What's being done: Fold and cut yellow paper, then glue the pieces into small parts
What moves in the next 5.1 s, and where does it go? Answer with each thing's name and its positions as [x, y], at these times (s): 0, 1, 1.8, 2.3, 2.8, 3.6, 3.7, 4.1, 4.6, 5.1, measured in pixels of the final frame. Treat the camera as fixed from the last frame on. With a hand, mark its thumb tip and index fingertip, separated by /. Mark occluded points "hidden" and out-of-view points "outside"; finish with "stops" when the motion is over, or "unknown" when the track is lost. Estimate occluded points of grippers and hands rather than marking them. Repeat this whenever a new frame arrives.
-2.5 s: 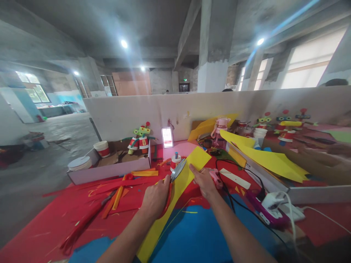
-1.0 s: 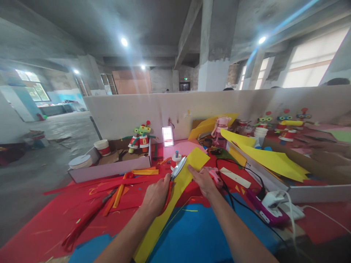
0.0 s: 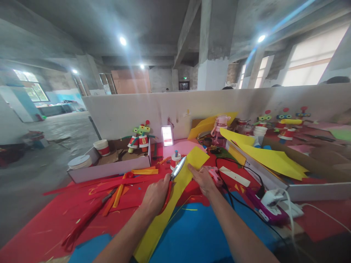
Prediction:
red-handled scissors: [172, 178] [147, 171] [149, 169] [148, 170] [152, 171] [158, 173] [162, 176] [167, 179] [163, 175] [165, 170]
long yellow paper strip: [172, 195] [182, 170] [190, 160] [191, 159] [188, 173] [181, 200] [178, 199] [178, 200] [180, 191] [185, 177]
left hand: [171, 184]/[169, 182] [157, 177]/[154, 168] [160, 176]/[157, 168] [160, 177]/[157, 166] unknown
right hand: [186, 166]/[186, 172] [209, 154]/[205, 159] [200, 158]/[196, 165] [198, 161]/[196, 162] [178, 187]/[174, 194] [187, 166]/[182, 167] [187, 165]/[183, 167] [193, 161]/[189, 160] [199, 159]/[197, 161] [207, 156]/[206, 157]

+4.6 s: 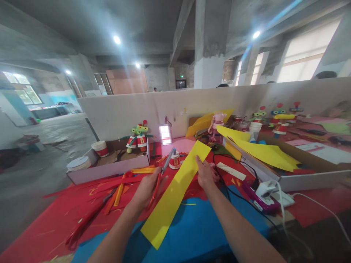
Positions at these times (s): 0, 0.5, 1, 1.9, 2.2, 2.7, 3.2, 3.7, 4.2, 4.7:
long yellow paper strip: [178, 188] [183, 174] [182, 172] [202, 136] [213, 141] [215, 144] [212, 144] [209, 144] stops
left hand: [167, 179]/[166, 175] [158, 179]/[161, 172] [161, 178]/[161, 172] [169, 179]/[169, 170] [160, 183]/[165, 175] [166, 180]/[166, 176] [165, 181]/[163, 177] stops
right hand: [196, 156]/[194, 158] [204, 153]/[202, 153] [205, 152]/[204, 153] [181, 170]/[179, 165] [191, 160]/[191, 156] [193, 158]/[194, 156] [192, 159]/[193, 154] [192, 160]/[192, 153] [191, 161]/[191, 154] [190, 161]/[190, 155]

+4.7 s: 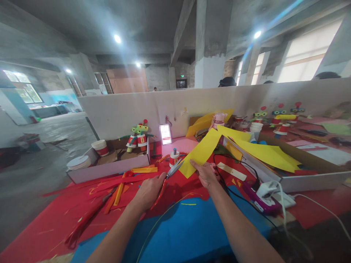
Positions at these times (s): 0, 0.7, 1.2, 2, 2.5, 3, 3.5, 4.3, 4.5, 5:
long yellow paper strip: [208, 145] [200, 155] [200, 154] [203, 154] [212, 146] [211, 147] [212, 145] [210, 147] stops
right hand: [191, 161]/[191, 155] [191, 161]/[191, 154] [191, 160]/[191, 155] [200, 153]/[199, 150] [198, 154]/[197, 152] [198, 155]/[197, 153] [195, 156]/[193, 153] [199, 155]/[197, 153] [201, 153]/[199, 152] [195, 156]/[193, 154]

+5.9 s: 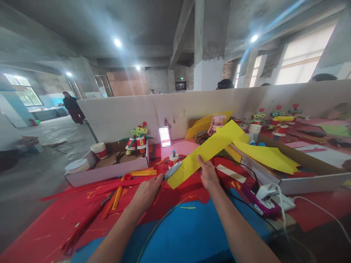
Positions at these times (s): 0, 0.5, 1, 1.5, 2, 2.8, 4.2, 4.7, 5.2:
left hand: [159, 185]/[162, 180] [153, 185]/[164, 170] [155, 185]/[164, 174] [156, 185]/[164, 173] [157, 184]/[164, 172] [157, 183]/[164, 171] [158, 184]/[163, 175] stops
right hand: [198, 156]/[195, 155] [196, 158]/[192, 158] [195, 158]/[192, 158] [195, 158]/[191, 160] [191, 161]/[188, 165] [189, 162]/[191, 171] [187, 163]/[185, 170] [184, 165]/[183, 171] [185, 165]/[182, 168]

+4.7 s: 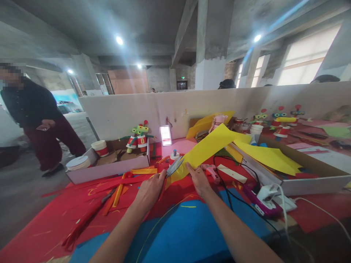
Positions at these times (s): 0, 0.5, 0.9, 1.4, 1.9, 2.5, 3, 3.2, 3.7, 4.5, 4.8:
long yellow paper strip: [202, 150] [203, 151] [197, 152] [193, 155] [192, 156] [189, 159] [188, 159] [188, 160] [189, 163] [185, 167] [185, 167]
left hand: [160, 182]/[164, 175] [161, 183]/[164, 176] [157, 183]/[164, 173] [156, 181]/[164, 168] [155, 182]/[164, 169] [157, 181]/[164, 168] [156, 183]/[164, 168] [157, 183]/[164, 170] [157, 183]/[165, 171] stops
right hand: [186, 163]/[184, 170] [186, 164]/[183, 167] [200, 155]/[195, 157] [193, 159]/[192, 168] [192, 159]/[192, 168] [189, 162]/[190, 170] [188, 162]/[190, 171] [188, 162]/[189, 171] [198, 156]/[196, 165] [191, 160]/[200, 172] [192, 159]/[200, 172]

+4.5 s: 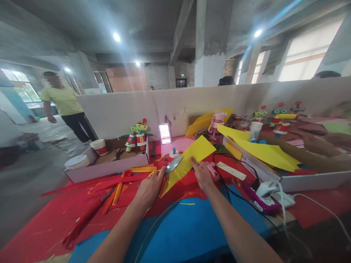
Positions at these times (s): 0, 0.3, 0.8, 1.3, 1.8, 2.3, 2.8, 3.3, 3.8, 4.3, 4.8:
long yellow paper strip: [184, 164] [184, 164] [180, 168] [178, 170] [178, 170] [179, 169] [178, 169] stops
right hand: [190, 158]/[199, 170] [191, 157]/[199, 170] [187, 159]/[198, 172] [184, 161]/[194, 174] [184, 161]/[195, 173] [194, 156]/[191, 164] [190, 158]/[190, 167] [190, 158]/[190, 167] [192, 156]/[187, 161] [188, 160]/[186, 168] [189, 159]/[186, 168]

